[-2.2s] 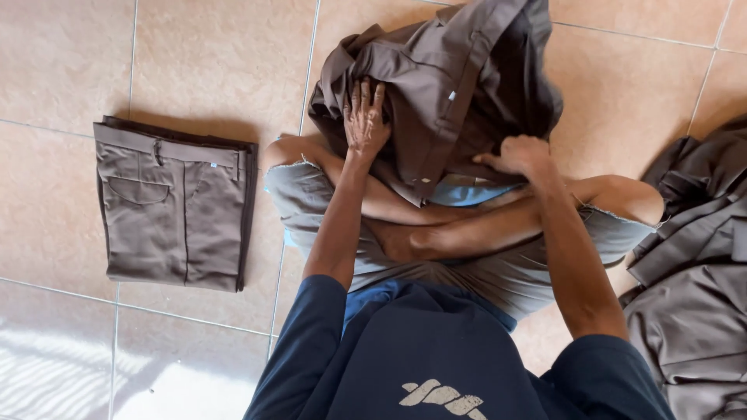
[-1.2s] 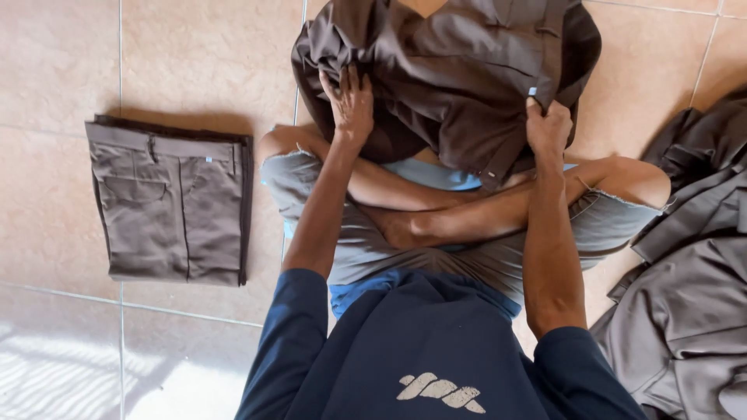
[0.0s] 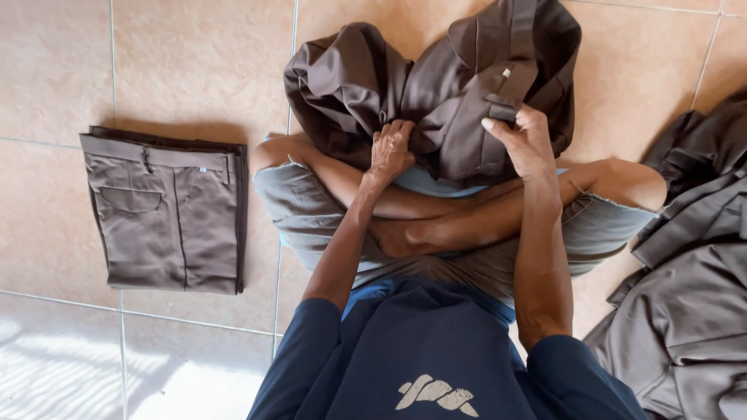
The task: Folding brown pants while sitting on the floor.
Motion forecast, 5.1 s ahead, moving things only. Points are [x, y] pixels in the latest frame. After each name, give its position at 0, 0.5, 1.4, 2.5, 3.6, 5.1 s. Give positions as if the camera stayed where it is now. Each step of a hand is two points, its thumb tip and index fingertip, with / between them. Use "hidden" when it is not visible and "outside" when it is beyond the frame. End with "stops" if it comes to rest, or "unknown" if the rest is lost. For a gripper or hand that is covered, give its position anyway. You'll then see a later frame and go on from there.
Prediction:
brown pants: [438, 93] [424, 80] [434, 98] [416, 96] [402, 107] [473, 59]
left hand: [406, 154]/[412, 125] [482, 150]/[481, 85] [367, 81]/[372, 82] [459, 97]/[457, 76] [459, 102]/[455, 85] [306, 106]/[312, 108]
right hand: [486, 125]/[488, 109] [484, 136]/[483, 115] [507, 145]/[499, 108] [509, 110]/[511, 103] [479, 85]/[474, 61] [547, 98]/[571, 100]

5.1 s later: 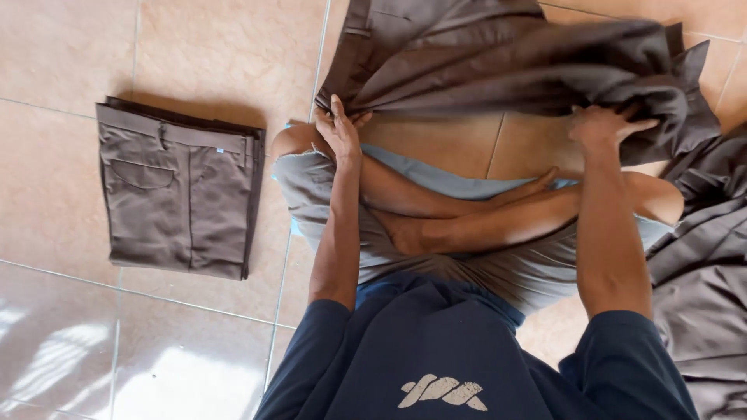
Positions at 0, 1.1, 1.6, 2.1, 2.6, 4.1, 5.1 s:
brown pants: [502, 64] [504, 77] [496, 89] [500, 96] [509, 80] [473, 69] outside
left hand: [331, 97]/[336, 100] [326, 92]/[330, 96] [326, 92]/[332, 103] [327, 81]/[328, 86] [322, 84]/[328, 91] [424, 37]/[443, 4] [346, 1]/outside
right hand: [569, 110]/[592, 114] [509, 108]/[508, 104] [509, 127]/[512, 132] [480, 175]/[493, 161] [557, 114]/[559, 114] [493, 91]/[507, 91] [698, 23]/outside

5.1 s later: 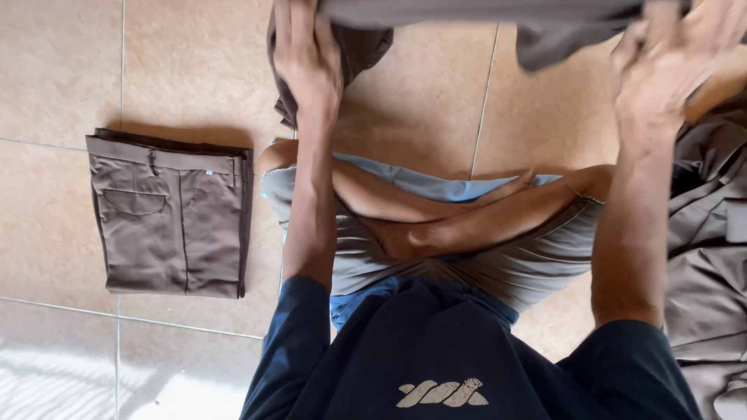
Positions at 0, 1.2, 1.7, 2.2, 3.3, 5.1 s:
brown pants: [455, 12] [442, 71] [420, 73] [404, 70] [403, 78] [346, 78]
left hand: [318, 23]/outside [381, 105]/[380, 77] [351, 103]/[343, 72] [363, 104]/[354, 75] [391, 118]/[373, 89] [445, 143]/[439, 129]
right hand: [654, 26]/outside [485, 132]/[505, 106] [551, 108]/[578, 97] [545, 90]/[554, 106] [437, 124]/[452, 84] [343, 45]/[336, 14]

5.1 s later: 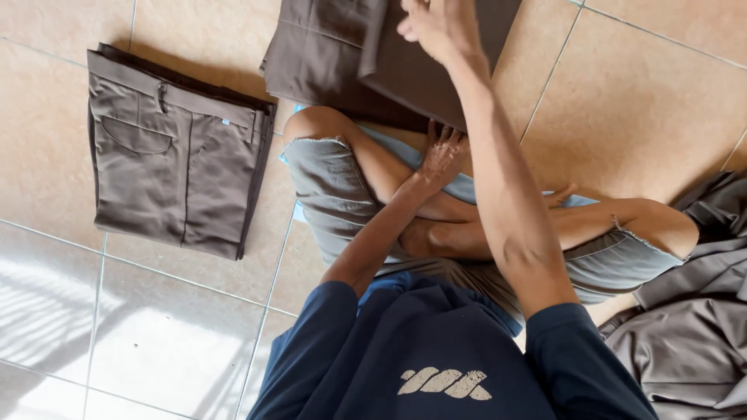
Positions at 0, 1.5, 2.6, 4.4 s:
brown pants: [391, 58] [479, 90] [495, 95] [486, 94]
left hand: [473, 147]/[470, 132] [455, 130]/[457, 104] [512, 132]/[503, 111] [513, 121]/[519, 124]
right hand: [403, 23]/outside [633, 150]/[645, 159] [642, 152]/[648, 168] [699, 28]/[686, 68]

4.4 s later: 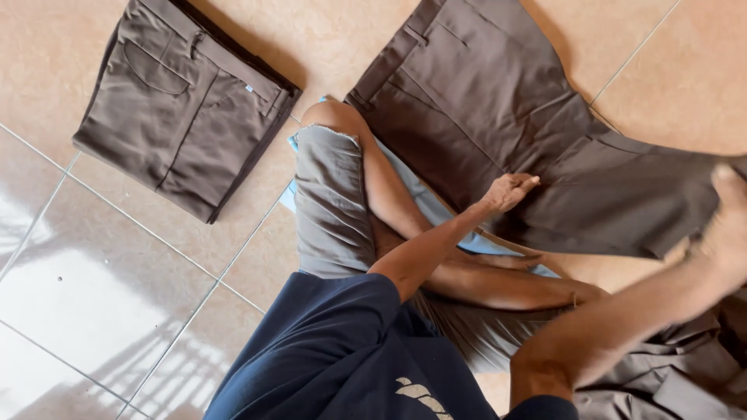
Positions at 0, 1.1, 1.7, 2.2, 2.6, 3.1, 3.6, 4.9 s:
brown pants: [525, 146] [499, 123] [512, 124] [509, 123] [514, 125] [531, 130] [538, 66] [548, 111]
left hand: [536, 179]/[539, 184] [487, 224]/[482, 229] [460, 96]/[449, 90] [437, 96]/[428, 92] [439, 98]/[414, 76] [489, 97]/[486, 85] [687, 108]/[721, 105] [449, 63]/[440, 54]
right hand: [725, 146]/[706, 175] [551, 182]/[558, 198] [559, 186]/[560, 196] [566, 132]/[602, 121] [534, 154]/[570, 145] [576, 121]/[572, 126] [637, 126]/[598, 91] [532, 175]/[543, 191]

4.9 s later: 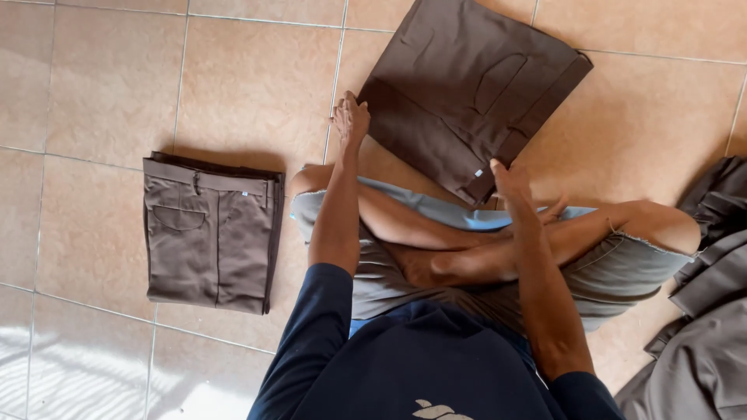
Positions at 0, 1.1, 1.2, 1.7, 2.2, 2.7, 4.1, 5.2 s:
brown pants: [469, 93] [485, 108] [486, 107] [461, 108] [451, 101] [452, 118] [460, 122] [162, 253]
left hand: [366, 102]/[355, 99] [373, 98]/[369, 97] [389, 113]/[360, 113] [382, 130]/[374, 128] [374, 129]/[368, 130] [390, 127]/[369, 124] [388, 121]/[380, 108] [55, 325]/[61, 317]
right hand: [485, 158]/[510, 162] [457, 218]/[455, 211] [453, 212]/[460, 213] [523, 146]/[530, 145] [531, 123]/[556, 114] [517, 125]/[533, 128] [530, 121]/[528, 107] [185, 156]/[168, 155]

